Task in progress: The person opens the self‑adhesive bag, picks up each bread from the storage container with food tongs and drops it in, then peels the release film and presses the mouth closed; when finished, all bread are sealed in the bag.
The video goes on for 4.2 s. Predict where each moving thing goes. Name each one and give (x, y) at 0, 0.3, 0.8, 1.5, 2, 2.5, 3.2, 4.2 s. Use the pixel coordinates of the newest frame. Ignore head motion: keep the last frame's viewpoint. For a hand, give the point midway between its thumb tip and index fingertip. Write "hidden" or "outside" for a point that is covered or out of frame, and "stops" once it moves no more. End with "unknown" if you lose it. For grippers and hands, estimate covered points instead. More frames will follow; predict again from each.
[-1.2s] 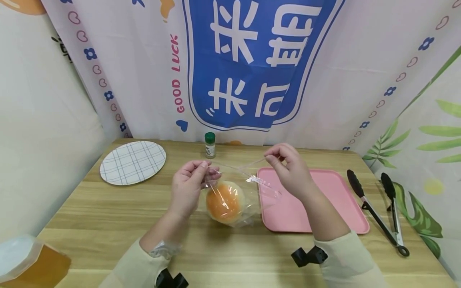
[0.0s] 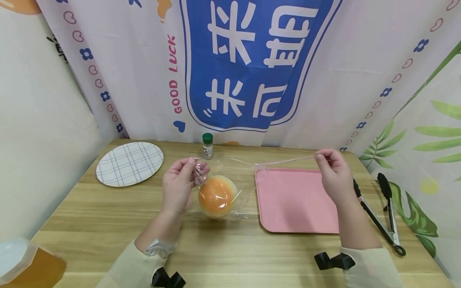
clear plastic bag with bread buns: (220, 194) (220, 193) (219, 193) (220, 192) (220, 192) (220, 193) (223, 190) (233, 197)
thin clear release film strip: (287, 160) (297, 163) (302, 194) (309, 237) (302, 241) hidden hidden hidden
left hand: (190, 159) (189, 158) (188, 158) (188, 157) (188, 157) (189, 158) (186, 160) (206, 192)
right hand: (310, 156) (326, 157) (338, 170) (322, 228) (333, 237) (268, 189) (254, 172) (256, 167)

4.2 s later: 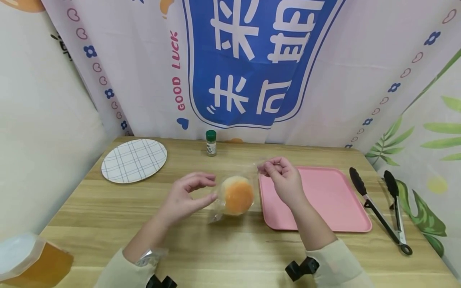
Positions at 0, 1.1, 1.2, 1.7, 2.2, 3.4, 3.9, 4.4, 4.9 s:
left hand: (209, 189) (203, 162) (206, 165) (201, 166) (202, 163) (197, 172) (201, 172) (204, 171) (208, 172)
right hand: (259, 165) (256, 165) (257, 165) (263, 165) (263, 164) (267, 172) (267, 171) (261, 166) (244, 160)

